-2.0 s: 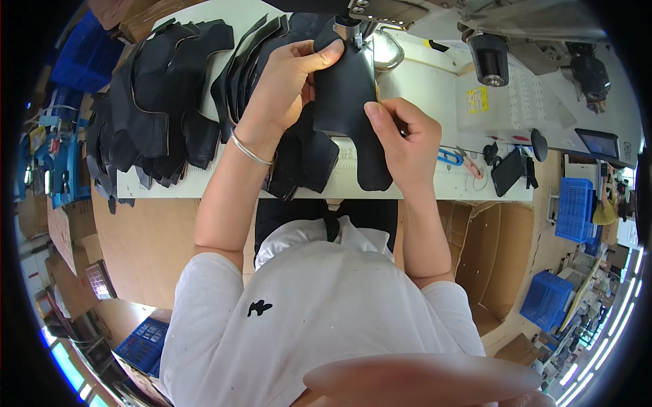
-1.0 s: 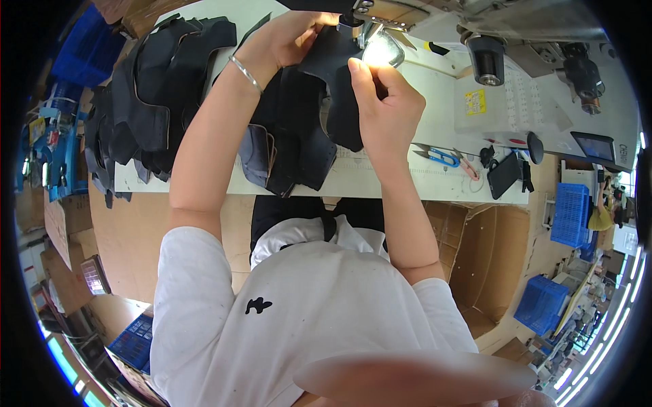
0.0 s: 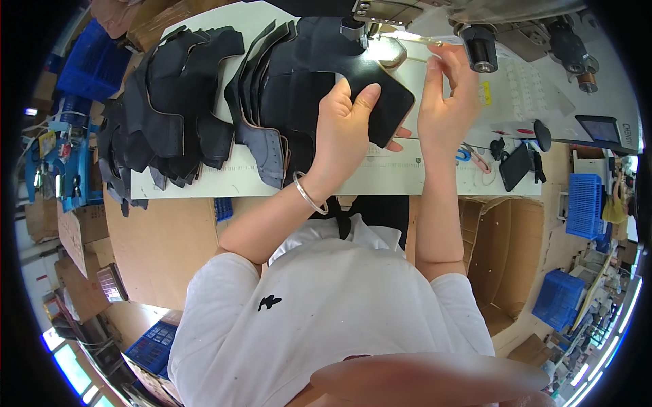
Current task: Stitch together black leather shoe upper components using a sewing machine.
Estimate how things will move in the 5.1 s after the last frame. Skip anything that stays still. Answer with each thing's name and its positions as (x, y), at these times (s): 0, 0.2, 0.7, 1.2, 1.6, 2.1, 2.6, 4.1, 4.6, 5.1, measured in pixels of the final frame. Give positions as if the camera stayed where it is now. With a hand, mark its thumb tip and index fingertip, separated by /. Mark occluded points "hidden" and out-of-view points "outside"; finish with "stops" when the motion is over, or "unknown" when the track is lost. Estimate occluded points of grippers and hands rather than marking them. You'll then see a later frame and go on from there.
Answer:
black leather shoe upper: (348, 67) (348, 63) (345, 59) (343, 55) (334, 49) (330, 44) (327, 37) (333, 45) (330, 44) (327, 44)
left hand: (376, 84)/(374, 99) (378, 88)/(376, 100) (372, 88)/(374, 97) (363, 79)/(359, 85) (354, 68)/(350, 66) (349, 56)/(351, 49) (347, 41)/(346, 39) (337, 35)/(334, 41) (339, 49)/(335, 55) (340, 52)/(326, 77)
right hand: (426, 65)/(440, 48) (426, 71)/(430, 58) (413, 144)/(411, 129) (406, 157)/(402, 144) stops

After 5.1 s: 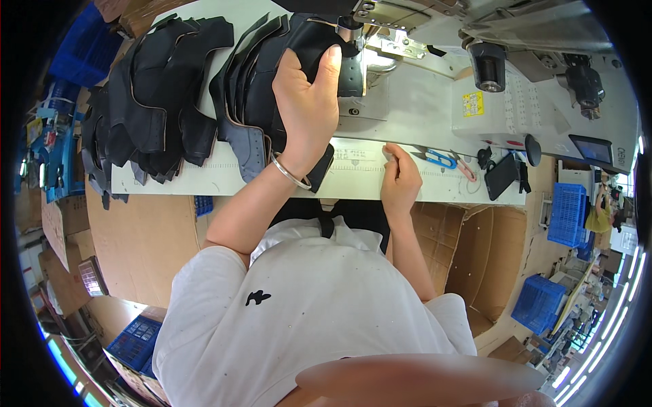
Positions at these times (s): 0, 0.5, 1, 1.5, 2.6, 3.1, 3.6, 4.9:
black leather shoe upper: (321, 43) (320, 35) (319, 27) (316, 22) (304, 22) (105, 102) (158, 87) (158, 87)
black leather shoe upper: (271, 102) (271, 102) (271, 102) (271, 102) (271, 102) (246, 114) (244, 162) (291, 130)
left hand: (333, 52)/(316, 77) (339, 41)/(332, 44) (335, 29)/(332, 36) (334, 19)/(328, 35) (267, 24)/(268, 16) (94, 131)/(90, 111) (263, 114)/(272, 106) (333, 68)/(334, 74)

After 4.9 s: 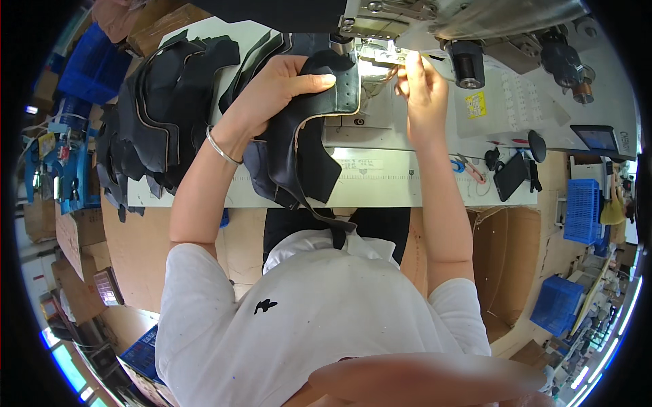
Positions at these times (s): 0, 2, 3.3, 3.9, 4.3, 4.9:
black leather shoe upper: (287, 142) (289, 125) (302, 124) (319, 132) (341, 131) (356, 126)
left hand: (331, 81)/(334, 86) (329, 55)/(333, 58) (320, 48)/(324, 53) (322, 66)/(329, 70) (333, 80)/(334, 87) (337, 75)/(335, 77)
right hand: (407, 61)/(395, 73) (389, 162)/(396, 176) (349, 171)/(357, 154) (353, 179)/(363, 142) (391, 173)/(391, 139) (416, 155)/(407, 127)

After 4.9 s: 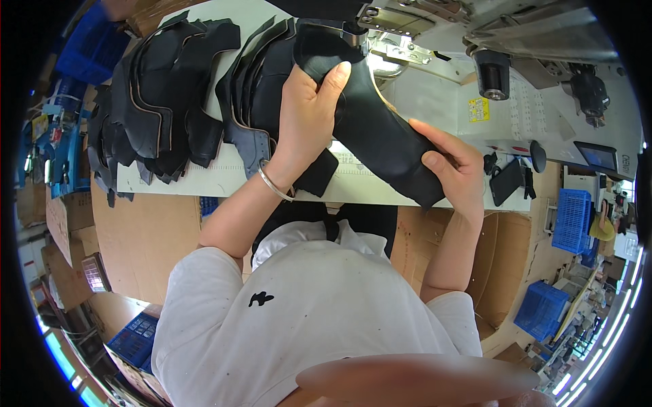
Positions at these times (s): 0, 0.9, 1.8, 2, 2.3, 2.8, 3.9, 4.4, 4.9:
black leather shoe upper: (372, 124) (363, 107) (347, 92) (344, 89) (343, 91) (348, 90) (353, 94) (356, 90) (353, 82)
hinged metal sewing guide: (403, 52) (403, 52) (403, 52) (403, 52) (404, 51) (396, 22) stops
left hand: (345, 67)/(343, 68) (337, 36)/(345, 44) (358, 132)/(347, 114) (351, 125)/(340, 109) (343, 113)/(333, 104) (350, 111)/(343, 102) (360, 115)/(314, 69) (360, 110)/(325, 65) (349, 89)/(324, 49)
right hand: (419, 156)/(412, 126) (399, 138)/(400, 107) (368, 121)/(383, 91) (366, 119)/(378, 90) (416, 66)/(405, 69) (399, 108)/(398, 110) (382, 144)/(388, 146) (382, 142)/(385, 145) (367, 131)/(373, 135)

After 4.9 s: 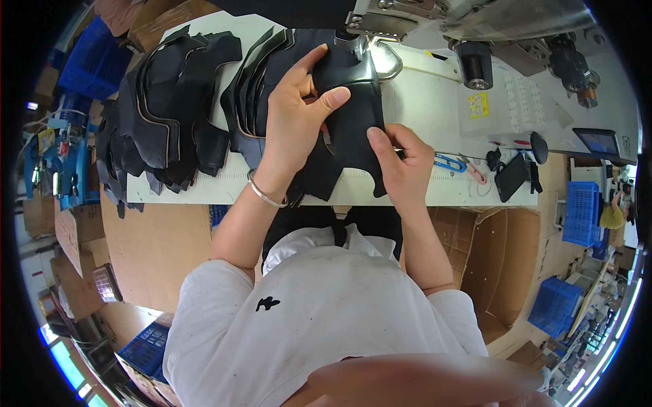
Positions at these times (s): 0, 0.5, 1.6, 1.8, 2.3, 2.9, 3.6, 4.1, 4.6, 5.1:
black leather shoe upper: (350, 86) (347, 82) (339, 79) (335, 75) (335, 67) (343, 75) (344, 73) (342, 67) (333, 61) (330, 53)
left hand: (346, 94)/(321, 56) (341, 71)/(329, 45) (334, 40)/(340, 37) (332, 32)/(335, 33) (332, 33)/(333, 49) (355, 103)/(366, 111) (361, 101)/(369, 113) (350, 89)/(351, 104) (344, 73)/(346, 84) (344, 57)/(343, 61)
right hand: (367, 134)/(373, 137) (358, 119)/(368, 126) (353, 86)/(365, 101) (349, 81)/(362, 100) (350, 83)/(365, 102) (413, 81)/(432, 70) (406, 131)/(406, 116) (397, 168)/(391, 158) stops

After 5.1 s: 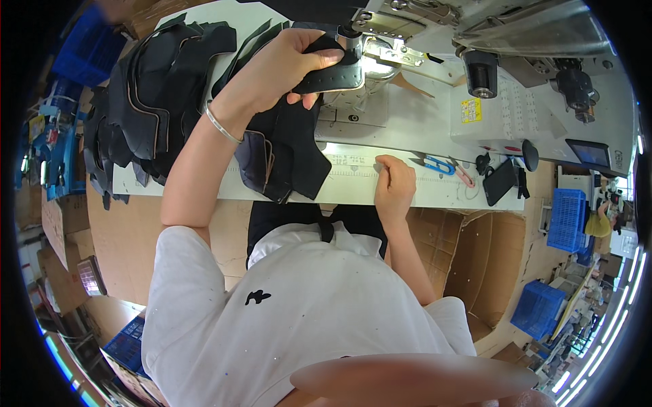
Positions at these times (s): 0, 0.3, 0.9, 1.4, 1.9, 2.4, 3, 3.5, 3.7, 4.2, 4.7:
black leather shoe upper: (328, 49) (326, 45) (324, 45) (324, 45) (325, 52) (323, 49) (321, 51) (320, 46) (318, 39) (318, 32) (322, 38)
left hand: (342, 54)/(341, 58) (338, 46)/(338, 56) (333, 34)/(331, 44) (332, 32)/(332, 44) (330, 45)/(328, 58) (328, 53)/(333, 62) (331, 60)/(317, 91) (333, 55)/(319, 81) (334, 48)/(328, 61) (332, 30)/(333, 47) (291, 38)/(290, 41)

